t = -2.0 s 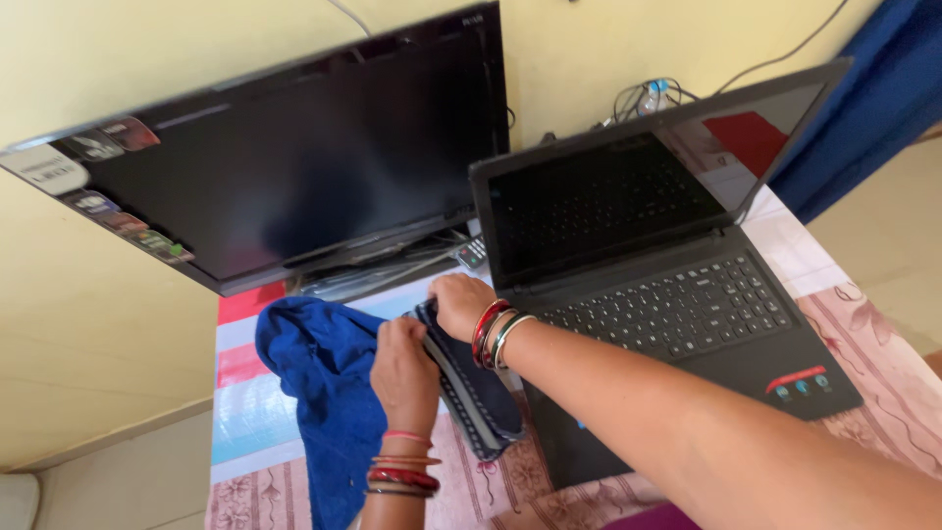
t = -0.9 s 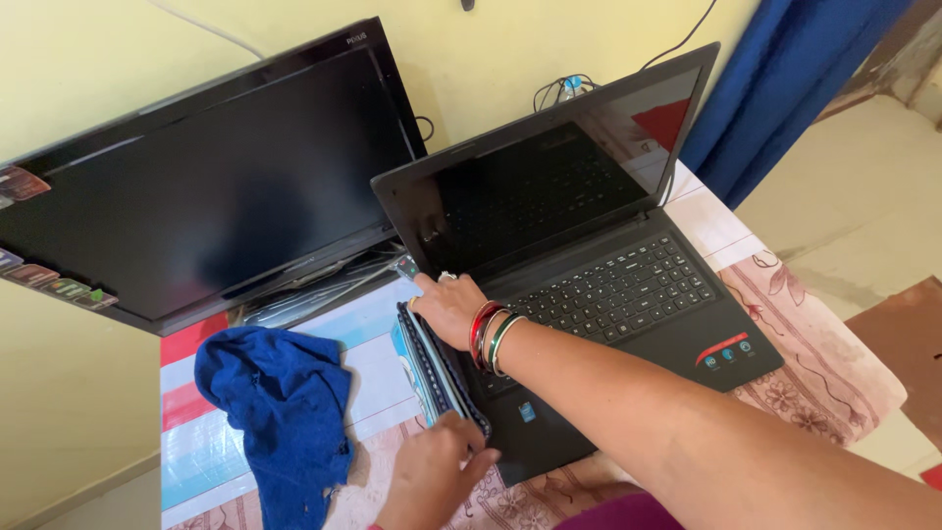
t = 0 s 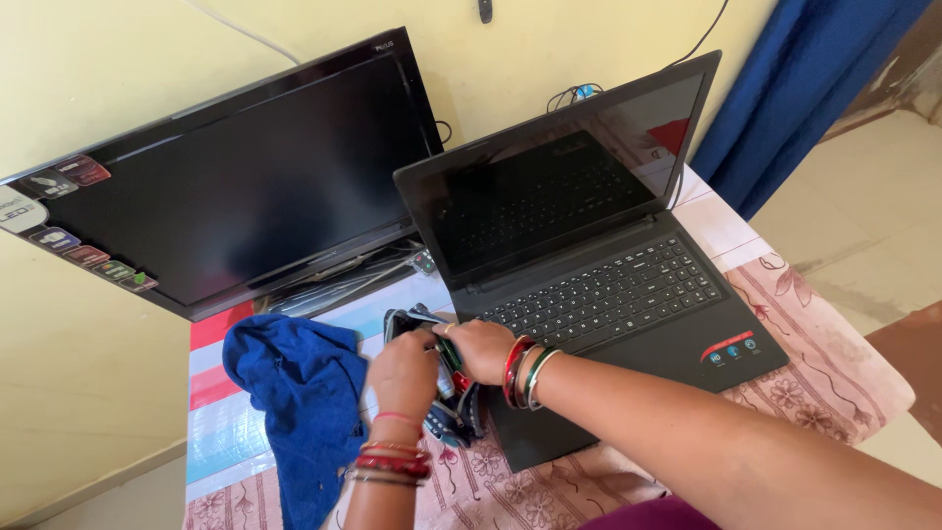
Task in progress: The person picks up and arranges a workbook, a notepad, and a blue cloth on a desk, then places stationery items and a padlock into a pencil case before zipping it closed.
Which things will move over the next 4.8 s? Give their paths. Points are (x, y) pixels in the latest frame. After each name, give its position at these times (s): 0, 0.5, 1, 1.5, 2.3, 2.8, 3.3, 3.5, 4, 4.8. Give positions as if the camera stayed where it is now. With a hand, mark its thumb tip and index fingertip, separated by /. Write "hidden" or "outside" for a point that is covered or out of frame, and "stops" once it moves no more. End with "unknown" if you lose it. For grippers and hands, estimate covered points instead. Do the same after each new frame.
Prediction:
blue zippered pencil case: (439, 380) (455, 374) (451, 369) (420, 391) (420, 391) (420, 391) (420, 391) (420, 391) (422, 381) (417, 361)
thin green plastic stationery item: (447, 355) (436, 354) (423, 354) (407, 353) (395, 322) (394, 326) (393, 339) (383, 341) (397, 356) (440, 345)
left hand: (434, 353)/(431, 346) (449, 340)/(449, 344) (448, 343)/(442, 345) (403, 347)/(411, 354) (375, 329)/(377, 314) (378, 325)/(381, 312) (388, 334)/(395, 325) (361, 333)/(363, 327) (398, 365)/(390, 371) (445, 427)/(421, 416)
right hand: (463, 360)/(437, 327) (483, 365)/(453, 319) (476, 363)/(448, 320) (408, 351)/(409, 356) (418, 324)/(415, 317) (419, 325)/(418, 318) (415, 334)/(417, 338) (405, 318)/(410, 308) (434, 364)/(447, 340) (455, 435)/(459, 418)

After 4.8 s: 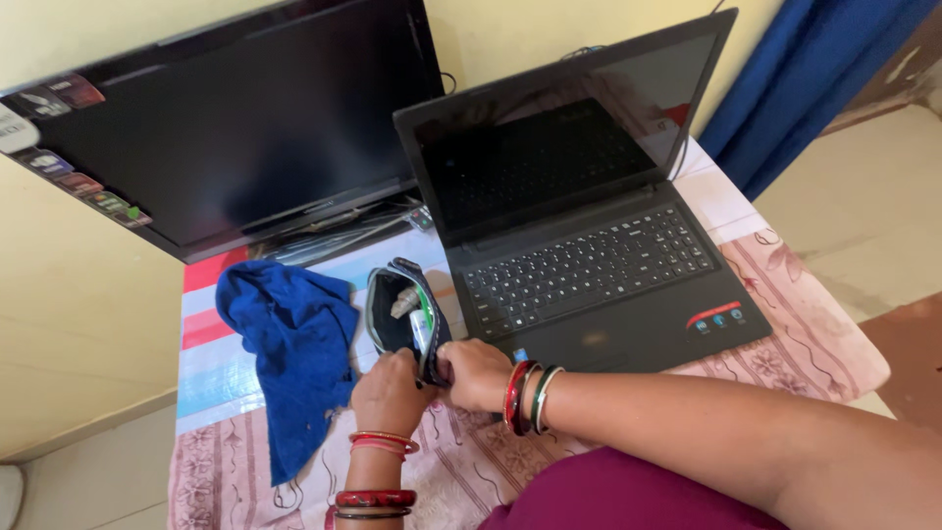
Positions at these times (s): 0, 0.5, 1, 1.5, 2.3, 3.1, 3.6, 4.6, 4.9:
blue zippered pencil case: (406, 321) (405, 303) (422, 267) (424, 256) (438, 274) (443, 292) (429, 303) (429, 324) (446, 335)
left hand: (432, 389)/(409, 376) (404, 337)/(397, 343) (431, 292)/(424, 295) (446, 290)/(442, 293) (411, 268)/(408, 267) (416, 284)/(412, 286) (368, 291)/(369, 296) (374, 291)/(389, 299) (386, 333)/(405, 317)
right hand: (441, 396)/(446, 380) (429, 353)/(430, 338) (457, 304)/(453, 295) (461, 302)/(468, 301) (479, 310)/(486, 306) (446, 294)/(453, 294) (444, 301)/(456, 284) (401, 247)/(401, 250) (396, 244)/(389, 253)

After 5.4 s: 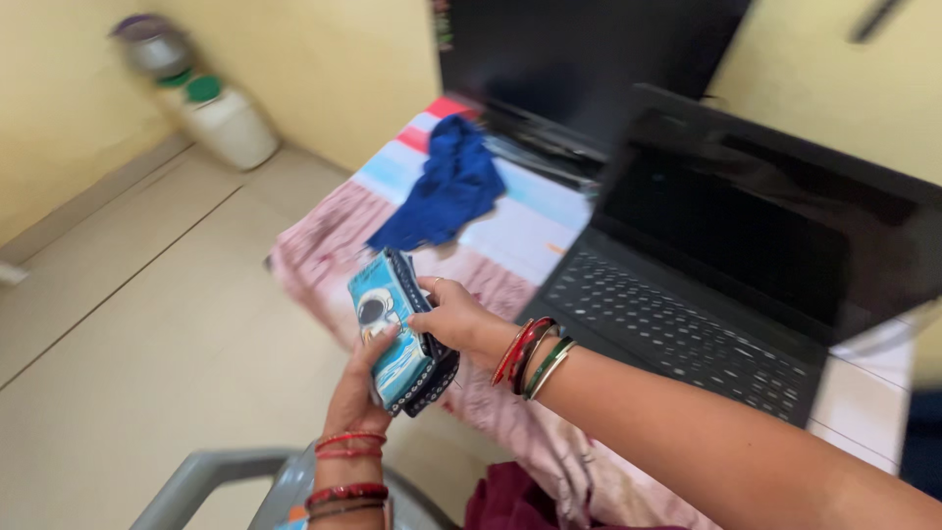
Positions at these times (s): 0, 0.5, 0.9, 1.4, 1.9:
blue zippered pencil case: (400, 333) outside outside outside hidden
left hand: (387, 327)/(398, 312) (257, 529)/(275, 517) outside (242, 503)/(255, 489) (330, 250)/(338, 248)
right hand: (410, 325)/(404, 289) (284, 519)/(276, 495) outside (258, 507)/(240, 505) (398, 269)/(382, 260)

